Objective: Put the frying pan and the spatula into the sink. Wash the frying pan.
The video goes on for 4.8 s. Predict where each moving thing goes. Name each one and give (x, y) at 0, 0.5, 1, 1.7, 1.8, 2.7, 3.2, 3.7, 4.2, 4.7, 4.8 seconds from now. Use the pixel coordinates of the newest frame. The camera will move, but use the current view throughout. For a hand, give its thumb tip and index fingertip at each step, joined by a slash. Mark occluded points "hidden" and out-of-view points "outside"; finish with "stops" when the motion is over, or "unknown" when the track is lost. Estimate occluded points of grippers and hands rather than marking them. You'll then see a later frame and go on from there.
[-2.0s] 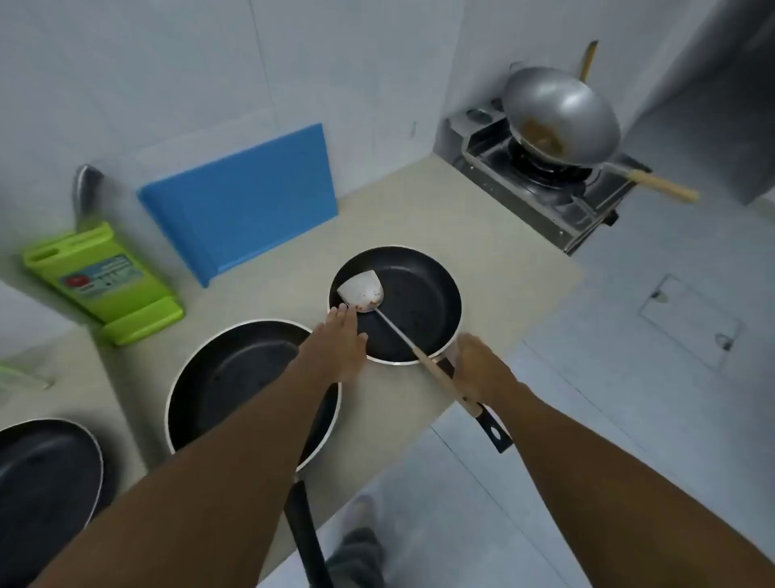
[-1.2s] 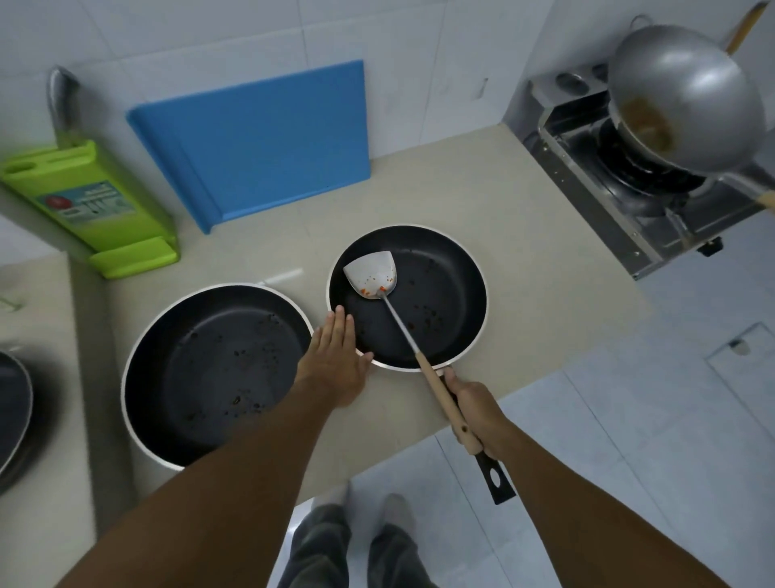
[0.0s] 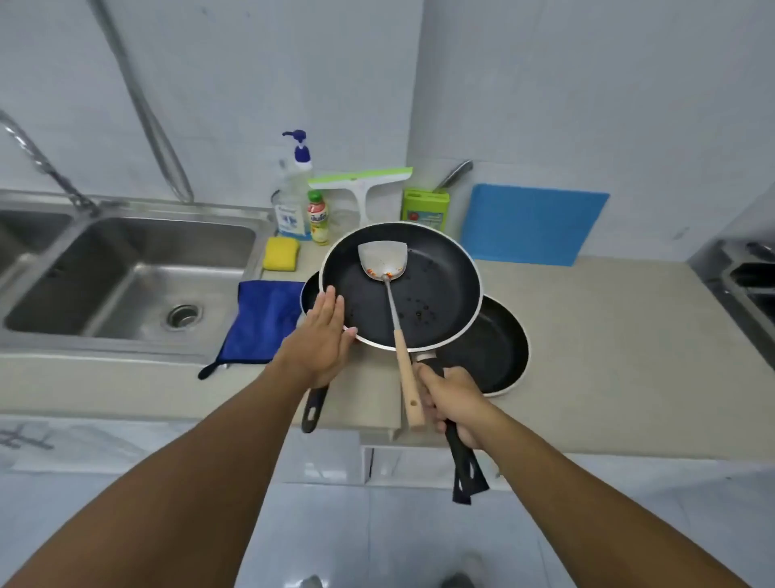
black frying pan with purple underside: (401, 286) (235, 277) (188, 242) (163, 233) (162, 235) (146, 244) (126, 234) (97, 221) (96, 226) (74, 212) (83, 219)
metal spatula with wooden handle: (396, 321) (215, 311) (162, 260) (45, 225) (23, 231) (66, 280) outside stops
chrome faucet handle: (87, 204) (87, 204) (87, 204) (87, 204) (87, 204) (87, 204) (87, 204) (85, 198) (63, 197) (50, 191) (50, 191)
left hand: (353, 324)/(338, 293) (195, 319)/(182, 296) (172, 268)/(170, 292) (84, 255)/(89, 272) (62, 264)/(69, 278) (105, 313)/(100, 316) (47, 224)/(54, 207) (61, 199)/(65, 176) (35, 209)/(50, 185) (74, 287)/(82, 295) (96, 273)/(107, 290)
right hand: (416, 365)/(423, 382) (243, 349)/(251, 372) (203, 302)/(216, 313) (169, 290)/(166, 305) (166, 291)/(163, 306) (147, 301)/(149, 316) (126, 286)/(130, 311) (104, 274)/(105, 295) (102, 276)/(107, 300) (78, 289)/(77, 284) (74, 289)/(75, 286)

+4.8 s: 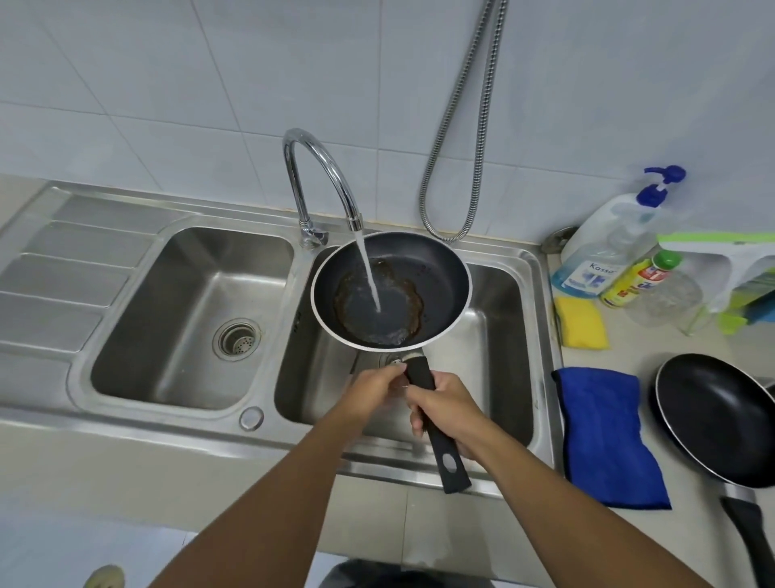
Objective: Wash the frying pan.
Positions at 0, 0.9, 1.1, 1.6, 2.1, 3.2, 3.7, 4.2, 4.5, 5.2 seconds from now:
yellow sponge: (581, 324) (571, 309) (573, 312) (454, 236) (330, 225) (430, 295) (345, 287) (419, 271) (355, 268) (396, 252)
left hand: (407, 365)/(413, 384) (406, 370)/(402, 366) (409, 378)/(402, 374) (410, 372)/(396, 370) (392, 373)/(384, 366) (395, 380)/(386, 377) (386, 370)/(376, 369) (384, 376)/(379, 369) (386, 377)/(380, 373) (380, 383)/(377, 374)
right hand: (412, 404)/(412, 398) (546, 334)/(560, 314) (558, 331)/(577, 320) (450, 255)/(460, 218) (352, 231)/(306, 234) (434, 307)/(431, 307) (354, 307)/(338, 293) (432, 289)/(423, 281) (366, 291)/(353, 274) (409, 270)/(399, 265)

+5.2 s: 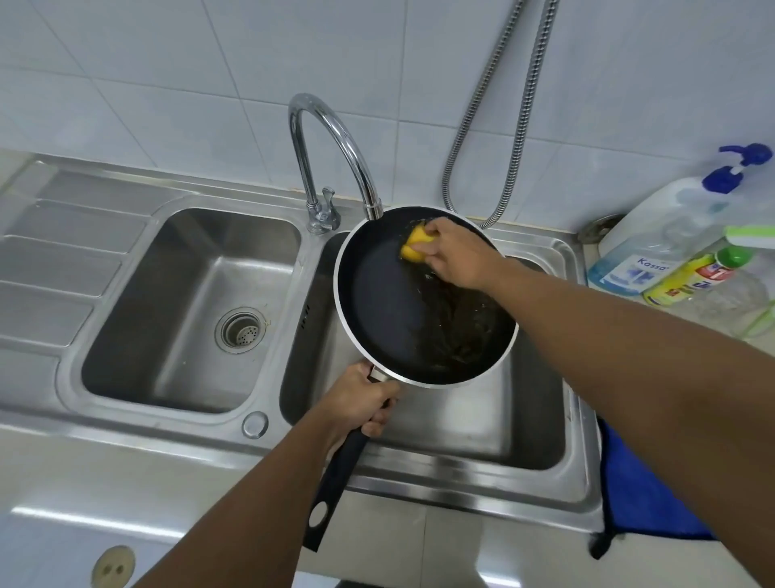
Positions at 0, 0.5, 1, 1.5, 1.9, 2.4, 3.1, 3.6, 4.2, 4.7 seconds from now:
black frying pan with purple underside: (426, 297) (416, 297) (440, 307) (439, 312) (415, 304) (386, 296) (398, 277) (403, 269) (419, 289) (409, 275)
yellow sponge: (418, 244) (418, 316) (526, 316) (626, 316) (633, 334) stops
left hand: (398, 393)/(395, 381) (393, 390)/(389, 378) (417, 407)/(411, 394) (420, 410)/(415, 401) (395, 400)/(389, 390) (368, 387)/(366, 376) (372, 364)/(374, 345) (383, 357)/(379, 338) (389, 369)/(387, 355) (385, 354)/(381, 342)
right hand: (431, 262)/(419, 256) (430, 335)/(406, 306) (426, 281)/(443, 319) (606, 333)/(620, 317) (475, 249)/(457, 244) (338, 212)/(329, 210) (361, 308)/(363, 270) (373, 317)/(382, 272) (361, 276)/(370, 234) (369, 298)/(367, 259)

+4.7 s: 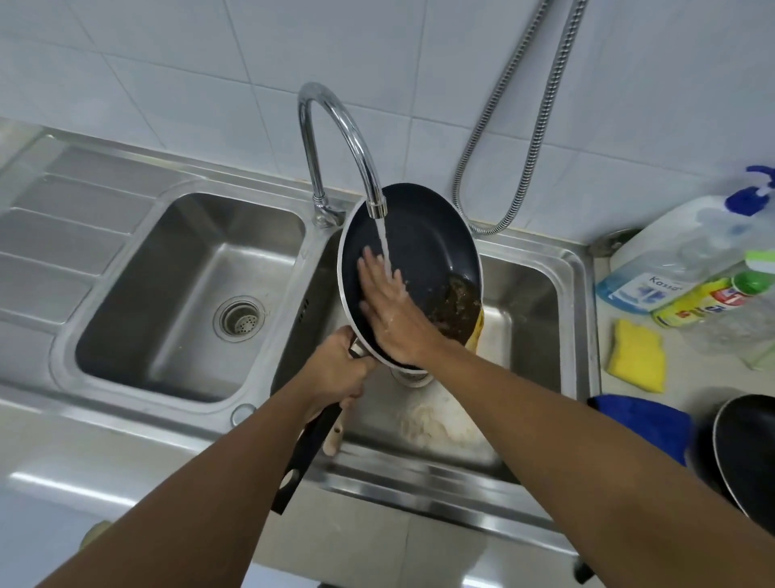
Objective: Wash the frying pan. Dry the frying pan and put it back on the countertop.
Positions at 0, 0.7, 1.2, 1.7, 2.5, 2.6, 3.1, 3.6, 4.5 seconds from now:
black frying pan with purple underside: (411, 278) (416, 272) (417, 271) (411, 278) (390, 310) (391, 307) (431, 308) (465, 339) (528, 345)
blue cloth: (648, 427) (648, 427) (648, 427) (648, 427) (648, 427) (648, 427) (648, 427) (648, 427) (607, 384)
left hand: (380, 357)/(377, 344) (379, 357)/(379, 336) (381, 355)/(381, 328) (376, 362)/(378, 340) (354, 387)/(357, 359) (355, 383)/(357, 356) (385, 365)/(380, 353) (412, 394)/(407, 391) (456, 427)/(464, 418)
right hand: (368, 297)/(369, 257) (379, 262)/(395, 225) (429, 288)/(440, 258) (389, 326)/(369, 288) (327, 208)/(315, 208) (351, 204)/(325, 190) (491, 377)/(487, 348) (563, 428)/(571, 392) (503, 305)/(520, 258)

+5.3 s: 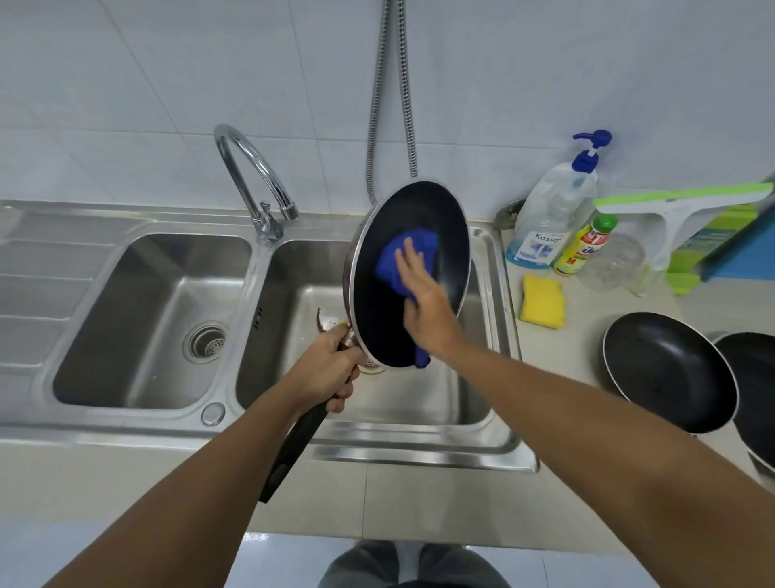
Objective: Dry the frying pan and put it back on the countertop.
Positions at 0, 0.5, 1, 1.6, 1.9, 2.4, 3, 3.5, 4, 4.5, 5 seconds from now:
black frying pan with purple underside: (408, 274) (402, 266) (374, 245) (420, 273) (410, 283) (388, 251) (397, 253) (390, 242) (389, 261) (406, 288) (495, 308)
blue cloth: (408, 264) (440, 268) (377, 321) (401, 235) (399, 232) (413, 320) (442, 278) (387, 348) (462, 258) (551, 395) (563, 391)
left hand: (360, 357)/(363, 351) (359, 355)/(363, 344) (354, 338)/(352, 327) (383, 359)/(381, 357) (376, 369)/(378, 358) (354, 348)/(347, 340) (359, 353)/(359, 340) (354, 342)/(353, 326) (357, 360)/(350, 357) (404, 376)/(400, 377) (509, 416)/(498, 417)
right hand: (417, 304)/(400, 255) (447, 294)/(436, 258) (399, 334)/(367, 311) (362, 240)/(386, 209) (384, 241)/(395, 199) (421, 348)/(385, 326) (441, 318)/(428, 279) (394, 344)/(369, 314) (471, 286)/(458, 260) (509, 386)/(527, 354) (607, 316)/(575, 318)

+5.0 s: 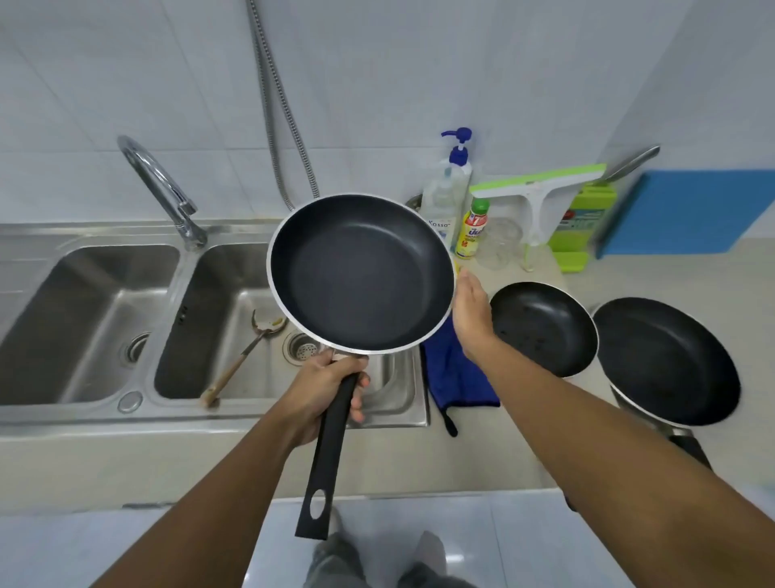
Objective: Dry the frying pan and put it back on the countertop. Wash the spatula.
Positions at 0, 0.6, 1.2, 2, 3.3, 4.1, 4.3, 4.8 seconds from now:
black frying pan with purple underside: (361, 274) (544, 279) outside outside outside outside stops
left hand: (368, 362)/(361, 364) (539, 364)/(530, 382) outside outside outside outside/(731, 360) (714, 377)/(654, 359) (473, 372)/(450, 343)
right hand: (463, 277)/(443, 283) (667, 292)/(643, 298) outside outside outside outside (739, 359)/(717, 312) (527, 363)/(498, 319)

